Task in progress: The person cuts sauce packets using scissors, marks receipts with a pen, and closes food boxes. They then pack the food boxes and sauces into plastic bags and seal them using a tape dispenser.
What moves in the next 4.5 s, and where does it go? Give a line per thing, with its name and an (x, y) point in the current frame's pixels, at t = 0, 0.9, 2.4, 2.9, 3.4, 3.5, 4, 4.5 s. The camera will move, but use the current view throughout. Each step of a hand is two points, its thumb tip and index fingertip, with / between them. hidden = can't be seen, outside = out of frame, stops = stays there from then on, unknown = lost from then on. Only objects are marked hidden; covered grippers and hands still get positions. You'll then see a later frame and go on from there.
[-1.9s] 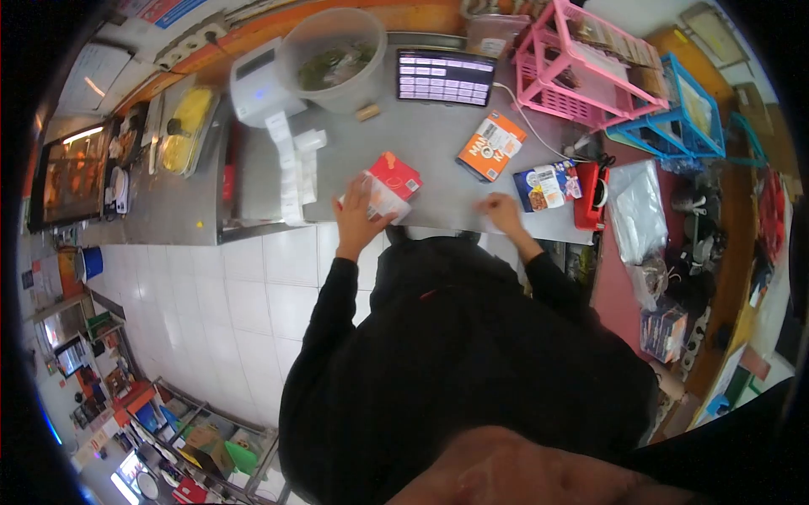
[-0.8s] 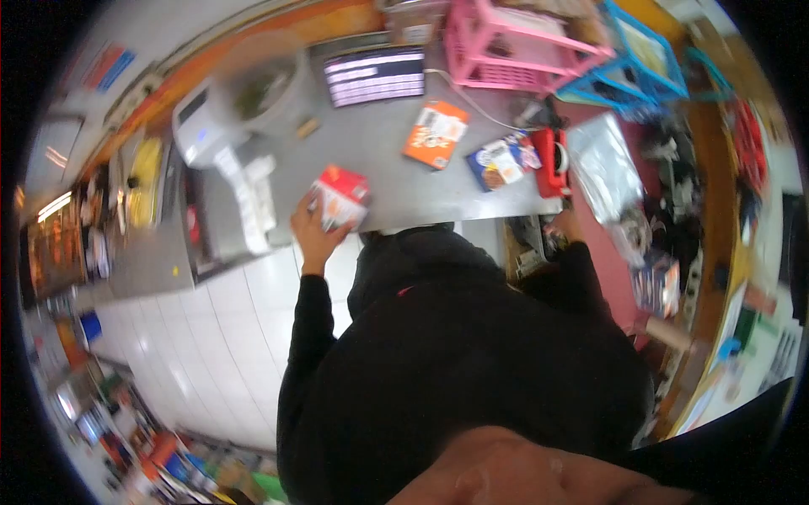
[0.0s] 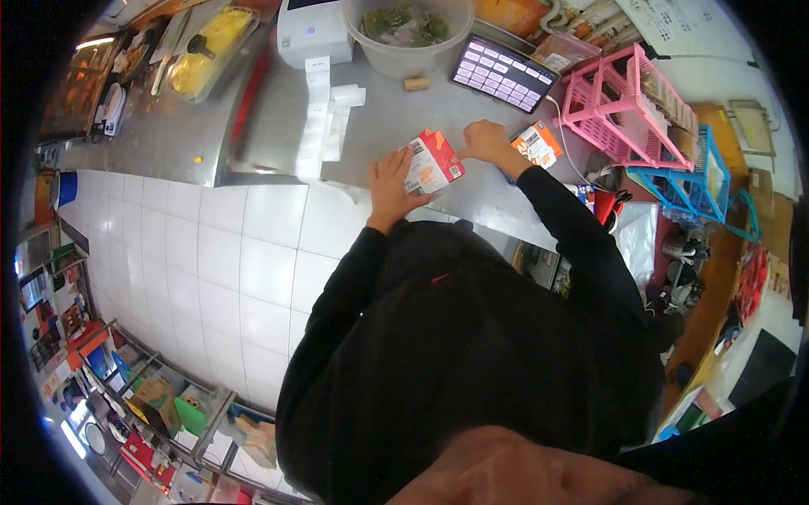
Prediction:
red and white food box: (431, 162) (452, 131) stops
clear plastic bag: hidden hidden (667, 265) (675, 278) (654, 245) (631, 235) (523, 263) (544, 248)
left hand: (430, 195)/(411, 147) (414, 130)/(413, 127) (554, 210)/(552, 212) (647, 232)/(668, 249) (617, 238)/(615, 229) (592, 236)/(588, 228) (453, 278)/(454, 284) (510, 249)/(515, 238)
right hand: (459, 158)/(473, 142) (548, 169)/(549, 167) (702, 282)/(702, 280) (697, 293)/(695, 284) (692, 261)/(690, 256) (677, 251)/(680, 250) (571, 261)/(575, 260) (569, 245)/(571, 242)

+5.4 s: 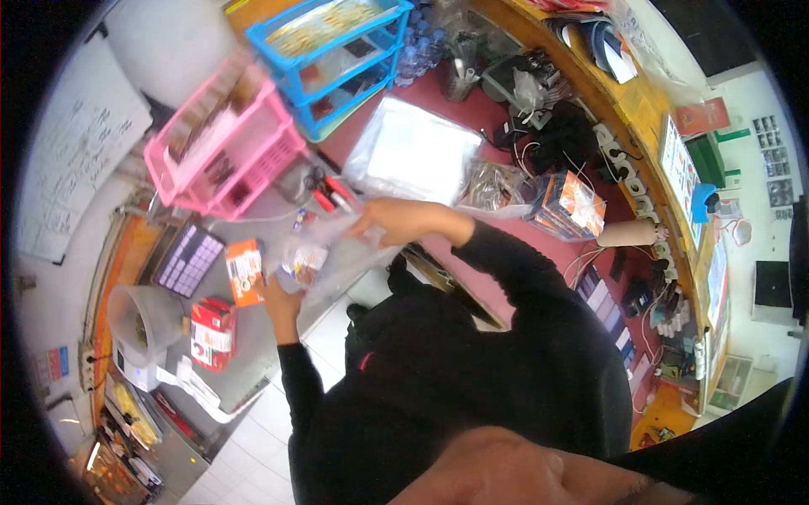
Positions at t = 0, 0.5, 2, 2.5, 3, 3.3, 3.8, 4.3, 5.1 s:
blue food box: (303, 252) (303, 252) (303, 252) (303, 252) (303, 252) (303, 252) (303, 252) (304, 253) (313, 299)
clear plastic bag: (326, 252) (354, 244) (365, 242) (370, 239) (371, 237) (370, 235) (346, 258) (250, 374) (302, 308)
left hand: (298, 291)/(273, 271) (323, 296)/(295, 273) (333, 287)/(307, 263) (338, 282)/(312, 255) (341, 278)/(312, 254) (339, 280)/(314, 252) (333, 316)/(287, 268) (288, 411)/(230, 407) (325, 336)/(265, 325)
right hand: (380, 226)/(363, 224) (520, 96)/(531, 92) (535, 81)/(539, 79) (533, 93)/(539, 89) (526, 93)/(538, 88) (555, 78)/(562, 76) (336, 278)/(331, 277) (311, 261)/(273, 261) (327, 308)/(276, 298)

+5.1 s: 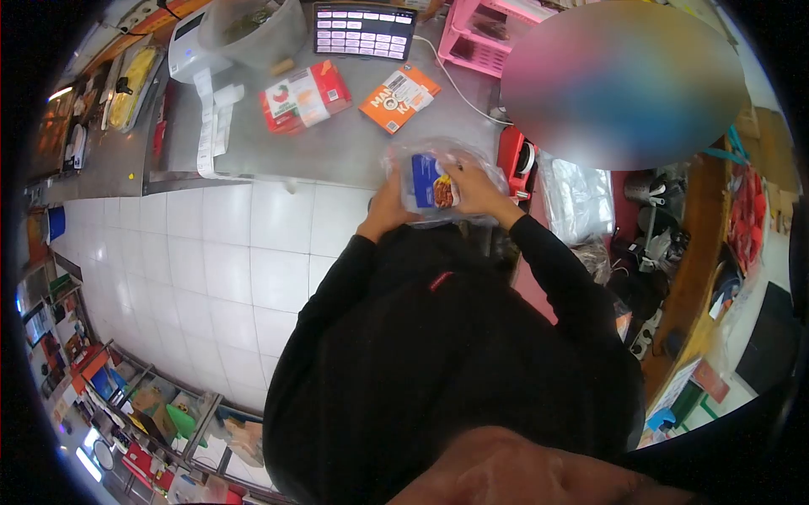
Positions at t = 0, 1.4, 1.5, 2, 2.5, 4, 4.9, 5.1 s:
blue food box: (436, 182) (431, 158) (442, 159) (508, 173) (441, 163) (451, 171) (454, 180) (446, 187)
clear plastic bag: (440, 181) (475, 174) (482, 172) (593, 184) (509, 155) (460, 155) (467, 181) (464, 180)
left hand: (423, 218)/(390, 152) (538, 271)/(541, 208) (528, 242)/(523, 186) (522, 197)/(532, 167) (498, 146)/(494, 123) (462, 166)/(455, 169) (456, 169)/(463, 160) (458, 168)/(460, 160)
right hand: (452, 203)/(439, 150) (451, 178)/(456, 168) (464, 166)/(463, 165) (640, 161)/(597, 104) (488, 130)/(486, 93) (517, 93)/(514, 88) (475, 163)/(477, 152) (476, 171)/(480, 158)

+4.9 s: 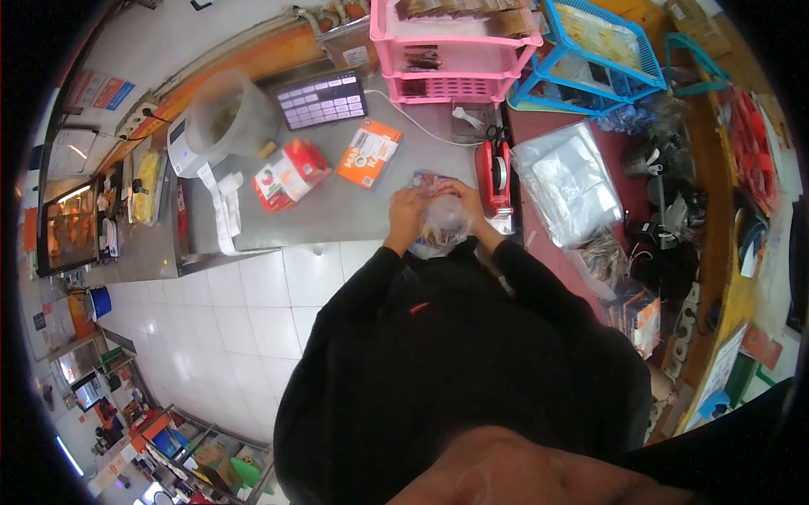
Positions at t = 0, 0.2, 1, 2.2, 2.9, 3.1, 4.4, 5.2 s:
blue food box: (437, 215) (433, 223) (429, 220) (429, 220) (526, 270) (564, 307) stops
clear plastic bag: (439, 215) (436, 214) (425, 214) (422, 216) (546, 271) (573, 303) (563, 305) (563, 305)
clear plastic bag: hidden hidden hidden hidden hidden hidden (606, 201) (540, 192)
left hand: (424, 207)/(428, 197) (429, 205)/(429, 196) (424, 200)/(426, 201) (426, 206)/(425, 205) (514, 246)/(523, 209) (482, 220)/(485, 193) (438, 196)/(434, 179) (454, 167)/(489, 153)
right hand: (444, 196)/(442, 184) (445, 202)/(447, 189) (436, 211)/(435, 204) (438, 206)/(437, 205) (565, 283)/(564, 277) (595, 309)/(607, 300) (668, 185)/(668, 180) (597, 205)/(592, 189)

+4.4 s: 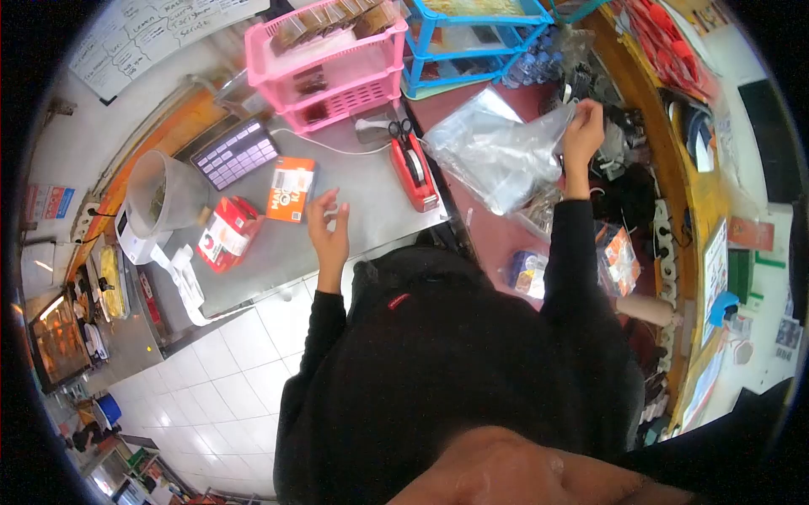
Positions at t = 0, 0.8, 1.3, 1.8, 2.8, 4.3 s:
blue food box: (528, 274) (528, 274) (528, 274) (528, 274) (551, 293) (552, 347)
clear plastic bag: (527, 271) (527, 271) (527, 271) (527, 271) (565, 284) (537, 381)
clear plastic bag: (521, 151) (435, 167) (431, 197) (404, 238) (415, 297) hidden
left hand: (347, 207)/(338, 193) (344, 175)/(375, 149) (326, 190)/(371, 175) (260, 247)/(323, 189) (416, 287)/(412, 279) (513, 339)/(525, 333)
right hand: (580, 111)/(578, 105) (498, 156)/(490, 143) (490, 186)/(477, 176) (516, 225)/(516, 216) (571, 303)/(573, 296) (564, 411)/(563, 411)

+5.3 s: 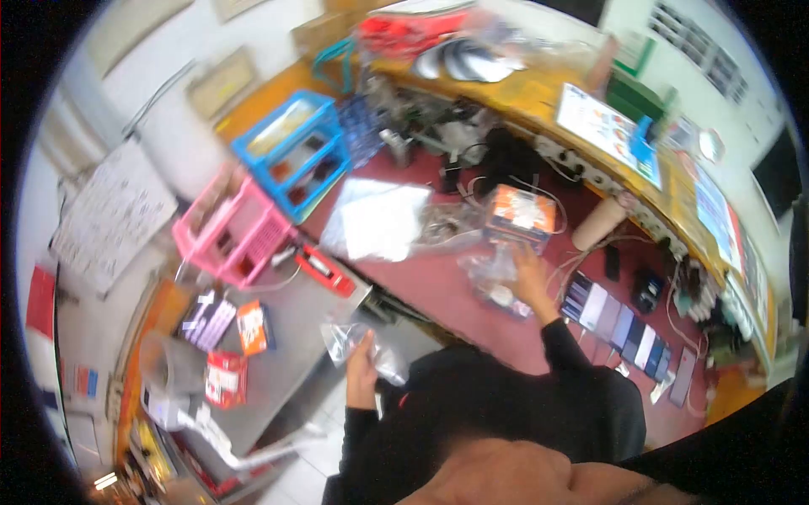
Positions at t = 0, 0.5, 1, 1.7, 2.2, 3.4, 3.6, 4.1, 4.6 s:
blue food box: (503, 288) (491, 273) (491, 273) (491, 273) (491, 273) hidden hidden hidden hidden
orange food box: (255, 327) (255, 327) (255, 327) (255, 327) (255, 327) (255, 327) (255, 327) (232, 319) (315, 335)
clear plastic bag: (360, 350) (389, 314) (299, 347) (303, 312) (314, 319) (301, 307) (298, 321) (278, 330) (287, 334)
left hand: (370, 332)/(368, 328) (343, 330)/(344, 327) (268, 348)/(268, 347) (278, 349)/(274, 340) (307, 362)/(290, 342) (293, 338)/(251, 317) (302, 348)/(267, 326) (291, 364)/(253, 348) (287, 371)/(245, 351)
right hand: (500, 282)/(510, 251) (430, 299)/(433, 296) (324, 325)/(318, 318) (330, 292)/(330, 278) (421, 135)/(424, 137) (312, 323)/(310, 324) (252, 327)/(244, 330) (234, 328)/(205, 310) (311, 340)/(284, 333)

